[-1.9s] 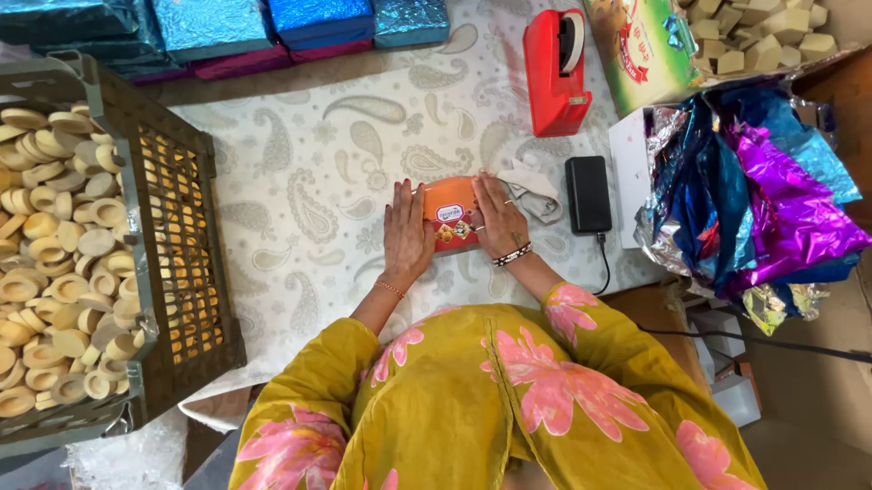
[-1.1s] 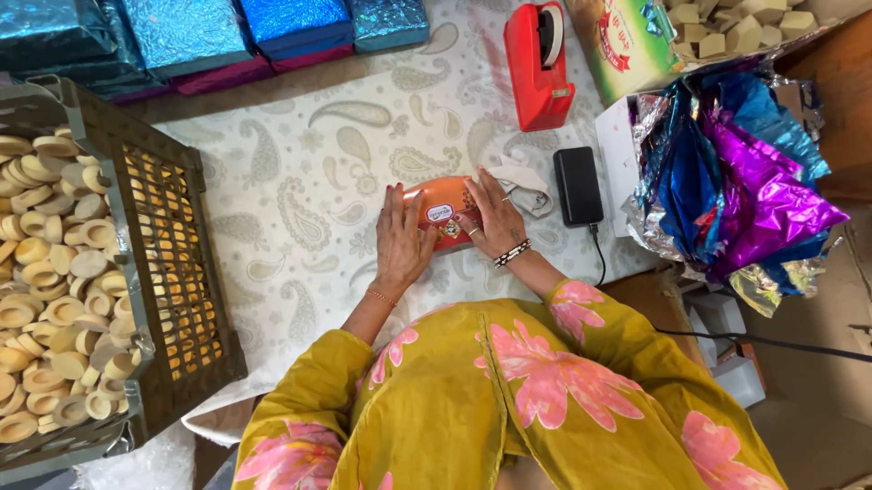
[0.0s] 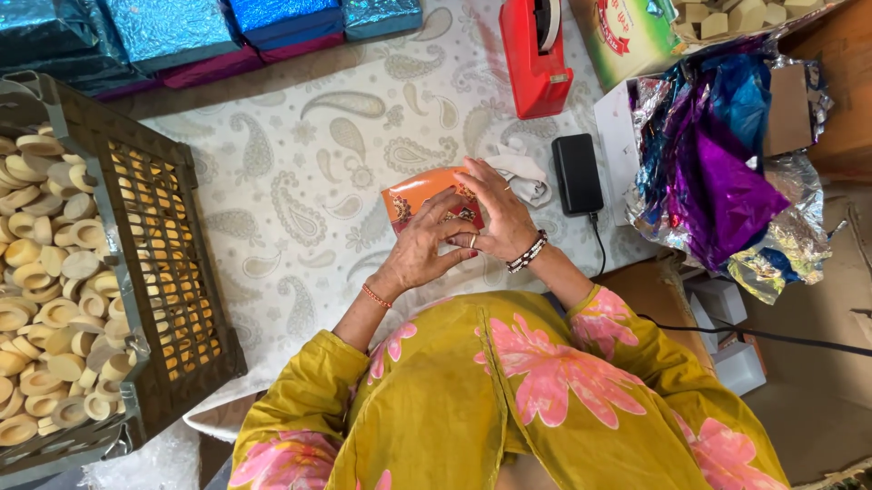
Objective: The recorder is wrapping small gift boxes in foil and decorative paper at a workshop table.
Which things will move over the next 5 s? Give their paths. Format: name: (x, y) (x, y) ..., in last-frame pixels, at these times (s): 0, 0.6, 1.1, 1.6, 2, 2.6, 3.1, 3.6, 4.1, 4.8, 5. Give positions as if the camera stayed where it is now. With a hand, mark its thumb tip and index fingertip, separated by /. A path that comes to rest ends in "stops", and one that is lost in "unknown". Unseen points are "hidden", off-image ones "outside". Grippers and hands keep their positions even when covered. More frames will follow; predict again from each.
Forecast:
orange and red gift box: (428, 204) (429, 204) (430, 203) (444, 210) (445, 210) (449, 208) (461, 210) stops
blue and silver foil sheet: hidden hidden hidden hidden hidden hidden (697, 145) (710, 152) (732, 158) (707, 162) (712, 162)
small brown cardboard box: (789, 109) (789, 109) (789, 109) (789, 109) (789, 109) (789, 109) (789, 109) (789, 109) (789, 109) (789, 109) (772, 99)
pile of coloured foil sheets: (722, 170) (722, 170) (722, 170) (722, 170) (733, 167) (738, 172) (741, 176) (752, 180) (744, 174) (767, 169) (767, 169)
left hand: (471, 258)/(473, 234) (470, 252)/(475, 225) (471, 257)/(475, 232) (411, 243)/(411, 206) (404, 238)/(402, 208) (452, 230)/(451, 203) (634, 241)/(646, 209) (669, 219)/(681, 178) (657, 223)/(656, 192) (678, 180)/(645, 204) (680, 181)/(649, 203)
right hand: (450, 240)/(458, 174) (453, 239)/(452, 181) (451, 241)/(453, 182) (691, 153)/(704, 135) (670, 207)/(696, 209) (684, 197)/(710, 181) (677, 218)/(686, 204) (678, 226)/(681, 217) (791, 194)/(783, 189) (760, 139)/(783, 117) (740, 135)/(793, 92)

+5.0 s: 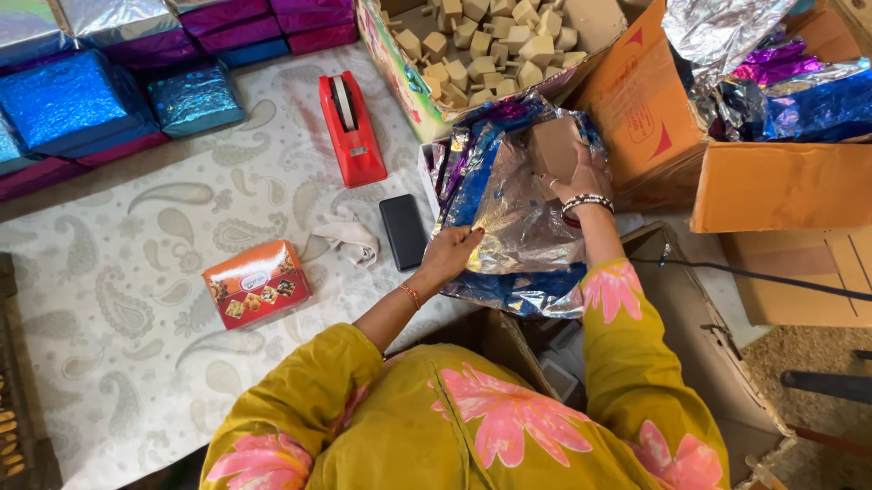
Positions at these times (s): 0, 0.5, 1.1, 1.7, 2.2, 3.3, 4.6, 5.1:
blue and silver foil sheet: (507, 211) (508, 206) (502, 203) (498, 209) (516, 209) (659, 174) (586, 176) (536, 201)
small brown cardboard box: (557, 148) (556, 147) (560, 154) (555, 152) (554, 166) stops
left hand: (482, 231)/(465, 253) (478, 225)/(488, 236) (454, 210)/(468, 212) (428, 213)/(444, 211) (478, 228)/(507, 234) (514, 246)/(491, 200) (480, 204)/(482, 209) (483, 249)/(482, 209)
right hand: (543, 181)/(578, 140) (545, 177)/(581, 143) (542, 182)/(579, 147) (545, 177)/(577, 148) (529, 281)/(540, 211) (690, 174)/(691, 171) (528, 248)/(521, 210) (495, 281)/(488, 242)

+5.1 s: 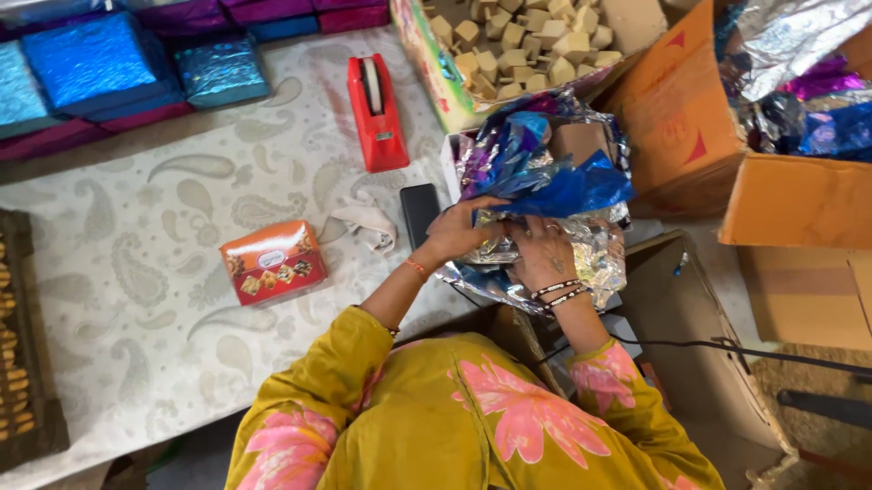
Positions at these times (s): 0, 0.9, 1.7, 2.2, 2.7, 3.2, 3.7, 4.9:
blue and silver foil sheet: (559, 195) (389, 198) (401, 208) (445, 247) (445, 247) (445, 247) (445, 247) (363, 305)
small brown cardboard box: (580, 144) (580, 144) (580, 144) (580, 144) (601, 160) (597, 159) (619, 152) (568, 189)
pile of coloured foil sheets: (534, 207) (542, 221) (544, 218) (550, 214) (545, 211) (544, 212) (538, 218) (556, 215)
left hand: (508, 234)/(510, 195) (311, 194)/(319, 196) (362, 216)/(383, 199) (478, 230)/(483, 203) (511, 235)/(526, 191) (517, 229)/(536, 167) (508, 204)/(522, 160) (319, 234)/(315, 227)
right hand: (515, 269)/(511, 230) (510, 259)/(516, 214) (511, 257)/(522, 219) (512, 255)/(518, 210) (605, 194)/(609, 179) (586, 194)/(617, 161) (605, 181)/(642, 159) (501, 231)/(514, 207)

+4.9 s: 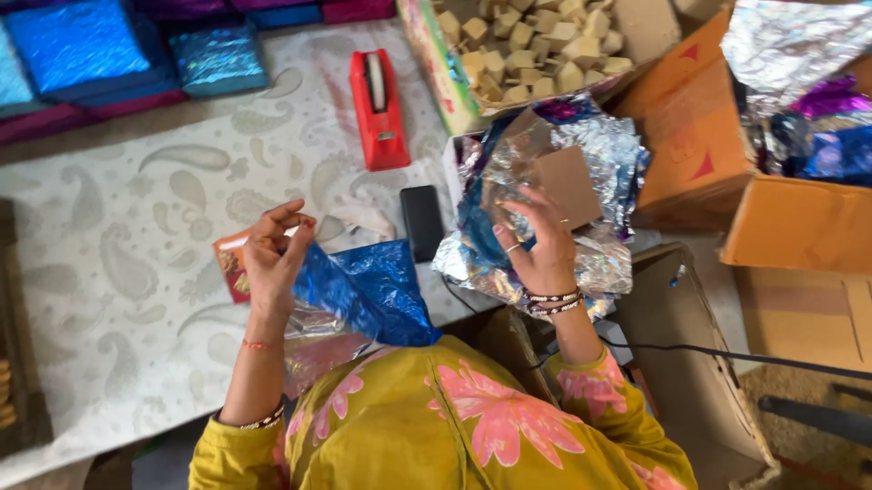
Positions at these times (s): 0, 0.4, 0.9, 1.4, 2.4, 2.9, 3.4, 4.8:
orange and red gift box: (238, 263) (238, 263) (238, 263) (276, 241) (238, 263) (289, 227) (312, 204) (326, 207)
blue and silver foil sheet: (352, 299) (320, 309) (294, 314) (255, 315) (180, 283) (213, 270) (235, 247) (236, 250)
left hand: (308, 225)/(304, 218) (229, 249)/(225, 234) (200, 270)/(197, 264) (88, 320)/(124, 270) (69, 281)/(78, 280) (110, 266)/(117, 260) (225, 264)/(194, 225) (237, 282)/(230, 252)
right hand: (497, 227)/(510, 203) (396, 274)/(394, 246) (319, 270)/(313, 252) (293, 251)/(301, 249) (270, 303)/(246, 248) (303, 266)/(294, 211) (305, 239)/(316, 188) (273, 296)/(263, 263)

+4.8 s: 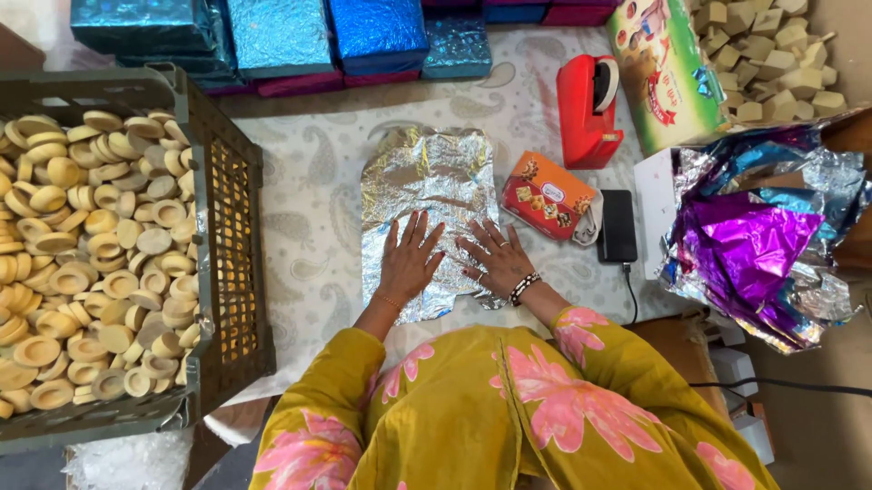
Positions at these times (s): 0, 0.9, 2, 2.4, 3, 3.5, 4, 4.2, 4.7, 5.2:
orange and red gift box: (548, 196) (548, 196) (538, 193) (535, 204) (526, 207) (530, 197) (483, 196) (487, 203) (481, 200) (483, 182)
blue and silver foil sheet: (429, 222) (426, 228) (427, 222) (427, 222) (427, 222) (431, 225) (437, 236) (425, 240) (413, 231) (439, 228)
left hand: (442, 253)/(442, 224) (427, 203)/(425, 199) (450, 211)/(456, 199) (494, 243)/(489, 223) (494, 244)/(489, 223) (468, 212)/(467, 199) (439, 209)/(447, 207) (443, 225)/(440, 229) (397, 232)/(384, 211) (463, 276)/(452, 240)
right hand: (466, 272)/(460, 238) (462, 273)/(456, 240) (532, 197)/(541, 173) (540, 203)/(560, 176) (534, 202)/(535, 203) (549, 190)/(536, 190) (496, 187)/(492, 188) (494, 192)/(494, 193) (490, 194)/(493, 194) (487, 178)/(502, 173)

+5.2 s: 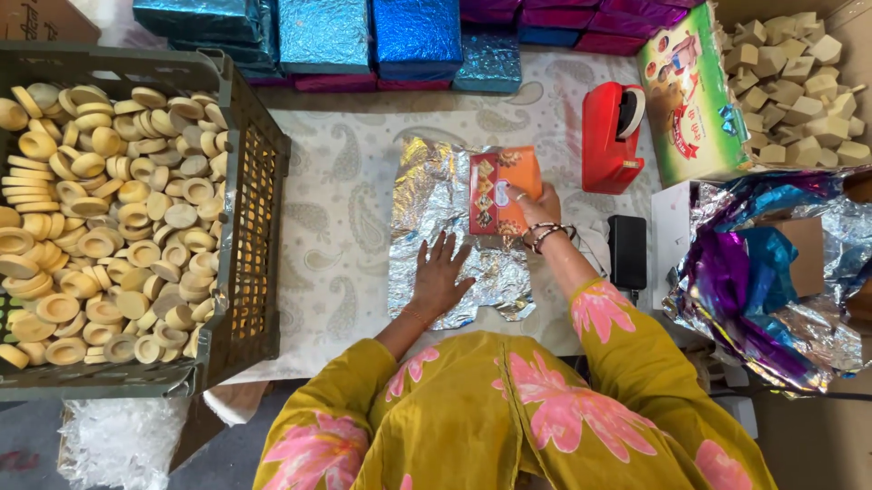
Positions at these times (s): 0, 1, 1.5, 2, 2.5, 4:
orange and red gift box: (504, 192) (469, 225) (472, 222) (472, 222) (470, 216) (470, 209)
blue and silver foil sheet: (456, 231) (465, 252) (465, 252) (465, 252) (465, 252) (463, 218)
left hand: (473, 282)/(467, 245) (439, 237)/(422, 214) (439, 237)/(427, 226) (440, 235)/(431, 229) (447, 249)/(434, 221) (456, 211)/(453, 209)
right hand: (509, 188)/(524, 185) (482, 260)/(467, 242) (493, 230)/(510, 209) (491, 226)/(505, 206) (492, 223)/(505, 202) (482, 223)/(487, 202)

